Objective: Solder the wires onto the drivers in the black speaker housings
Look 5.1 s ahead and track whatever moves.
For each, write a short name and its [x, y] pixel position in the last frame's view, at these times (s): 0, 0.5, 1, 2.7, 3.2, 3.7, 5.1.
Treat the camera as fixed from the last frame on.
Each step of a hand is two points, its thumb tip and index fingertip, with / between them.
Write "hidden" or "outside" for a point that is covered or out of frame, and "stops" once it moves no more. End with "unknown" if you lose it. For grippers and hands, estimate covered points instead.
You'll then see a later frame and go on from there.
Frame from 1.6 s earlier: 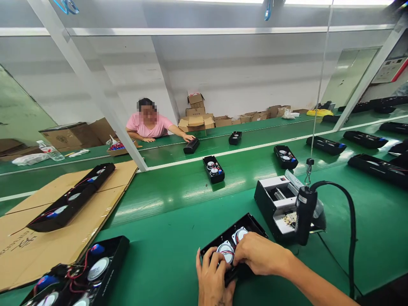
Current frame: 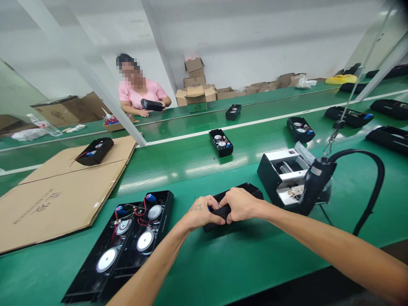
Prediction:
black speaker housing with two drivers: [229, 207] [229, 206] [228, 206] [235, 223] [230, 220] hidden hidden
black corded electric screwdriver: [315, 185] [315, 185] [315, 185] [315, 185] [342, 188] [349, 184] [398, 177]
left hand: [224, 224]/[217, 218] [224, 222]/[215, 215] [224, 222]/[214, 214] [229, 238]/[235, 238] [227, 236]/[230, 233] unknown
right hand: [228, 223]/[224, 216] [227, 224]/[224, 214] [228, 225]/[226, 214] [306, 211]/[315, 197] [312, 189]/[321, 184] [304, 186]/[314, 175] [386, 164]/outside

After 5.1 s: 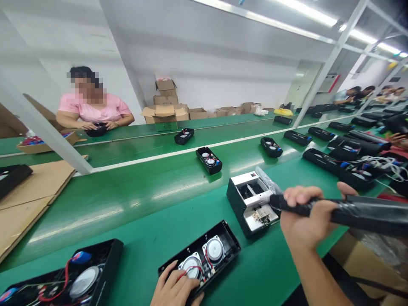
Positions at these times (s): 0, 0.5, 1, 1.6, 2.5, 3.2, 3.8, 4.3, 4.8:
black speaker housing with two drivers: hidden hidden [206, 261] [199, 260] [199, 259] [213, 257] [199, 260] [202, 257] hidden
black corded electric screwdriver: [319, 208] [311, 197] [298, 224] [261, 231] hidden [292, 201] [240, 251] [225, 258] [216, 262]
right hand: [310, 197]/[323, 182] [280, 196]/[290, 189] [268, 226]/[271, 211] [232, 239]/[236, 222] unknown

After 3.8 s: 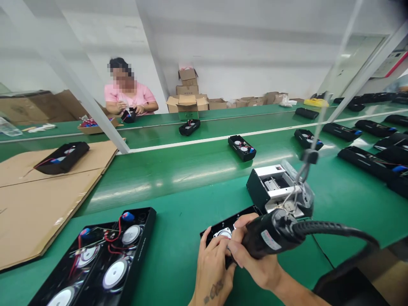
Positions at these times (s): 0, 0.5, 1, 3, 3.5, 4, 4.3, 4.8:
black speaker housing with two drivers: [229, 235] [228, 234] hidden [205, 159] stops
black speaker housing with two drivers: [126, 255] [126, 255] [126, 255] hidden hidden [147, 269] [210, 268] [224, 263]
black corded electric screwdriver: [266, 235] [251, 239] [242, 240] hidden hidden [300, 209] stops
left hand: [228, 255]/[233, 254] [230, 255]/[237, 238] unknown
right hand: [234, 242]/[238, 229] [225, 246]/[229, 241] [218, 251]/[223, 242] unknown

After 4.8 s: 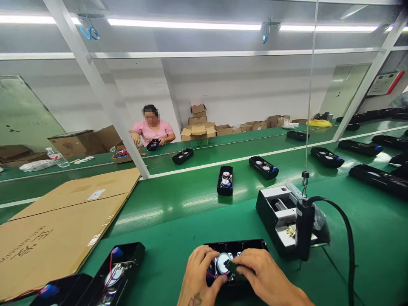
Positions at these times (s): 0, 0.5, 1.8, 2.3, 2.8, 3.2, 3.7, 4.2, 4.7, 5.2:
black speaker housing with two drivers: [236, 268] [240, 274] [241, 268] [240, 270] [240, 261] [240, 259] [236, 257] [237, 256] [242, 265] [244, 265]
left hand: [222, 270]/[219, 257] [224, 278]/[225, 273] outside/[230, 288] [225, 303]/[230, 297] [231, 299]/[228, 291] [230, 285]/[224, 273] [231, 278]/[222, 270] [231, 282]/[224, 270] [225, 300]/[235, 284] [229, 293]/[234, 294]
right hand: [240, 268]/[230, 268] [249, 285]/[238, 292] [246, 292]/[238, 294] [247, 304]/outside [243, 293]/[235, 287] [238, 280]/[237, 272] [238, 275]/[236, 270] [233, 277]/[232, 272] [243, 299]/[234, 297] [295, 226]/[301, 225]

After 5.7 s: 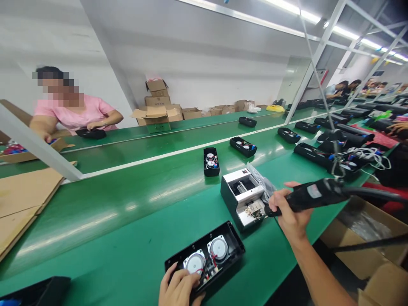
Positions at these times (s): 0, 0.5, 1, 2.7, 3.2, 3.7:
black speaker housing with two drivers: [207, 263] [211, 258] [209, 257] hidden [203, 266] [201, 268]
black corded electric screwdriver: [306, 197] [277, 217] [275, 190] [207, 280] [272, 227] [285, 220]
right hand: [275, 194]/[286, 189] [248, 216]/[255, 202] [253, 195]/[261, 190] [179, 298]/[183, 289] [257, 227]/[261, 215] [263, 218]/[269, 213]

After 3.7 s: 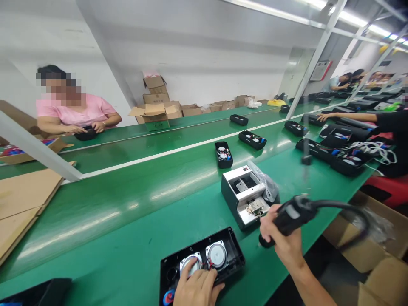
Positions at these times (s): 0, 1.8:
black speaker housing with two drivers: [202, 265] [205, 255]
black corded electric screwdriver: [288, 218] [283, 191]
left hand: [216, 275]/[216, 274] [216, 265]/[218, 264]
right hand: [265, 216]/[271, 211] [258, 195]/[265, 189]

